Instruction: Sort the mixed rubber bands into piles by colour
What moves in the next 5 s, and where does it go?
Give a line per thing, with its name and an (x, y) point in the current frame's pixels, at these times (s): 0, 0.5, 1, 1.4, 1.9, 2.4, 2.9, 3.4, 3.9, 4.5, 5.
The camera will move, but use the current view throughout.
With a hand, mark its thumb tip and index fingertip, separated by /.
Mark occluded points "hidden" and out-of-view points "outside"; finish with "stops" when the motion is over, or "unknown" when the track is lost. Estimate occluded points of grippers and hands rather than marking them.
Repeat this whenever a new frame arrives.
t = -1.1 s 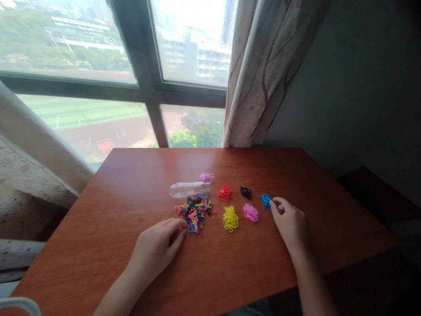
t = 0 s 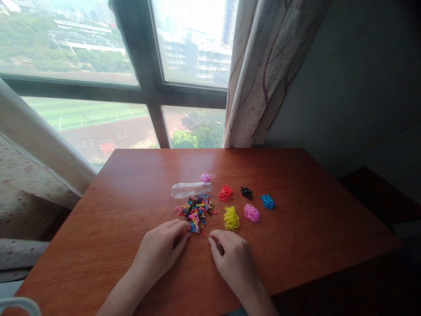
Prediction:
blue rubber band: hidden hidden hidden hidden hidden (197, 238) (197, 238) (197, 238) (196, 239) (264, 206) (270, 205)
right hand: (215, 239)/(209, 244) (215, 240)/(209, 245) (207, 238)/(204, 239) (210, 237)/(204, 240) (210, 238)/(204, 240) (210, 239)/(204, 236) (209, 243)/(203, 238) (209, 241)/(203, 242) (206, 243)/(199, 242) (265, 210)/(264, 210) (273, 206)/(271, 206)

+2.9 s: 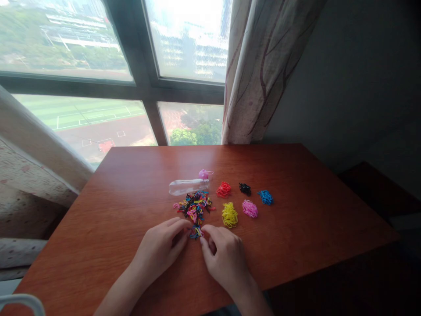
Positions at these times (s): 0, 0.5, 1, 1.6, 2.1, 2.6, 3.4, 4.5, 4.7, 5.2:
blue rubber band: (195, 235) (195, 235) (194, 235) (262, 202) (268, 201) hidden hidden hidden hidden hidden
pink rubber band: hidden hidden hidden hidden hidden hidden (192, 231) (204, 220) (221, 215) (254, 209)
left hand: (188, 233)/(192, 233) (188, 233)/(193, 233) (186, 234)/(193, 233) (187, 233)/(192, 235) (186, 233)/(192, 235) (188, 233)/(193, 234) (189, 232)/(189, 236) (199, 224)/(202, 224) (222, 216)/(224, 219) (253, 210)/(254, 209)
right hand: (207, 239)/(201, 234) (207, 237)/(201, 238) (204, 239)/(198, 238) (263, 206)/(262, 206) (272, 201)/(269, 201) (231, 228)/(226, 229) (222, 234)/(217, 236) (221, 234)/(216, 237) (221, 236)/(217, 242) (223, 238)/(219, 244)

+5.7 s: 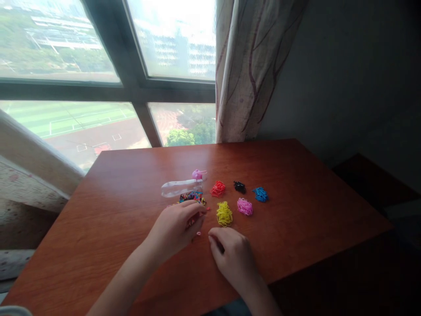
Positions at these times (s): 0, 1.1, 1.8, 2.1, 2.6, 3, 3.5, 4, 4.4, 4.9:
black rubber band: (191, 239) (191, 239) (193, 236) (213, 227) (244, 190) (244, 189) (242, 189) hidden hidden hidden
left hand: (201, 215)/(206, 217) (186, 238)/(191, 240) (183, 235)/(188, 238) (184, 236)/(189, 238) (184, 236)/(188, 239) (183, 237)/(189, 238) (183, 236)/(188, 239) (183, 236)/(187, 237) (185, 235)/(189, 233) (187, 237)/(191, 238)
right hand: (215, 237)/(209, 242) (205, 239)/(202, 244) (200, 238)/(196, 243) (217, 227)/(214, 231) (246, 189)/(246, 192) (247, 190)/(246, 193) (248, 192)/(247, 193) (209, 237)/(205, 242) stops

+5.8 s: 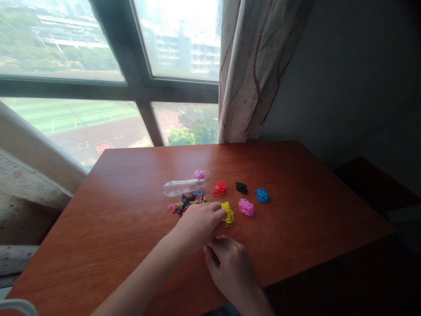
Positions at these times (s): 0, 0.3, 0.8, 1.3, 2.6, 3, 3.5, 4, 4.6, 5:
yellow rubber band: (225, 213) (229, 216) (239, 214) (238, 213) hidden hidden hidden hidden hidden hidden
pink rubber band: (198, 231) (198, 231) (198, 231) (198, 231) (197, 232) (196, 236) (246, 212) (248, 208) hidden hidden
left hand: (222, 221)/(220, 222) (223, 221)/(222, 220) (198, 232)/(201, 235) (181, 246)/(187, 247) (184, 243)/(188, 247) (185, 243)/(187, 248) (184, 244)/(188, 247) (185, 243)/(187, 247) (181, 235)/(181, 231) (181, 231)/(182, 228)
right hand: (212, 247)/(209, 254) (211, 247)/(208, 254) (230, 234)/(224, 233) (244, 217)/(240, 219) (204, 236)/(201, 239) (205, 240)/(202, 247) (247, 218)/(246, 218) (252, 210)/(251, 209) (210, 238)/(205, 241) (208, 241)/(204, 246)

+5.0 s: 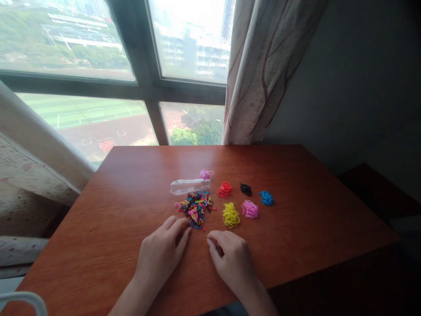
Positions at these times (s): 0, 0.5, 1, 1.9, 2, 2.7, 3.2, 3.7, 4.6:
blue rubber band: hidden hidden (198, 227) (198, 230) (197, 231) (237, 213) (270, 201) (268, 200) hidden
left hand: (186, 229)/(187, 227) (186, 231)/(187, 231) (189, 237)/(194, 237) (188, 236)/(194, 233) (188, 235)/(193, 233) (187, 235)/(191, 234) (186, 235)/(192, 233) (187, 235)/(191, 234) (188, 234)/(191, 237)
right hand: (213, 240)/(209, 245) (213, 240)/(207, 241) (210, 233)/(206, 231) (204, 238)/(201, 236) (204, 236)/(200, 236) (240, 216)/(237, 217) (274, 200)/(273, 201) (272, 200)/(271, 200) (221, 244)/(216, 244)

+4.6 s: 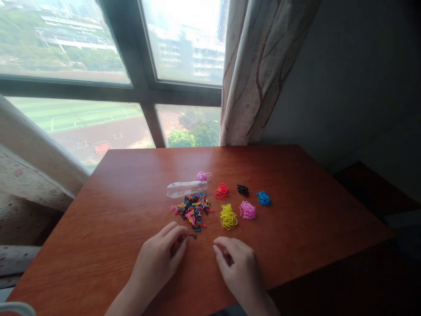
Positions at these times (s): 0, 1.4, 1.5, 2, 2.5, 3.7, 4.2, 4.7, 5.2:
black rubber band: (193, 235) (247, 190) (247, 190) (247, 190) hidden hidden hidden hidden hidden
left hand: (185, 238)/(188, 240) (243, 193)/(241, 194) (243, 194)/(241, 194) (244, 197)/(242, 190) (218, 200)/(216, 203) (190, 234)/(193, 236) stops
right hand: (219, 246)/(214, 247) (218, 251)/(210, 254) (218, 251)/(211, 254) (219, 252)/(211, 256) (217, 251)/(211, 255) (209, 230)/(205, 226) (205, 235)/(201, 231) (204, 236)/(200, 239) (205, 235)/(202, 239)

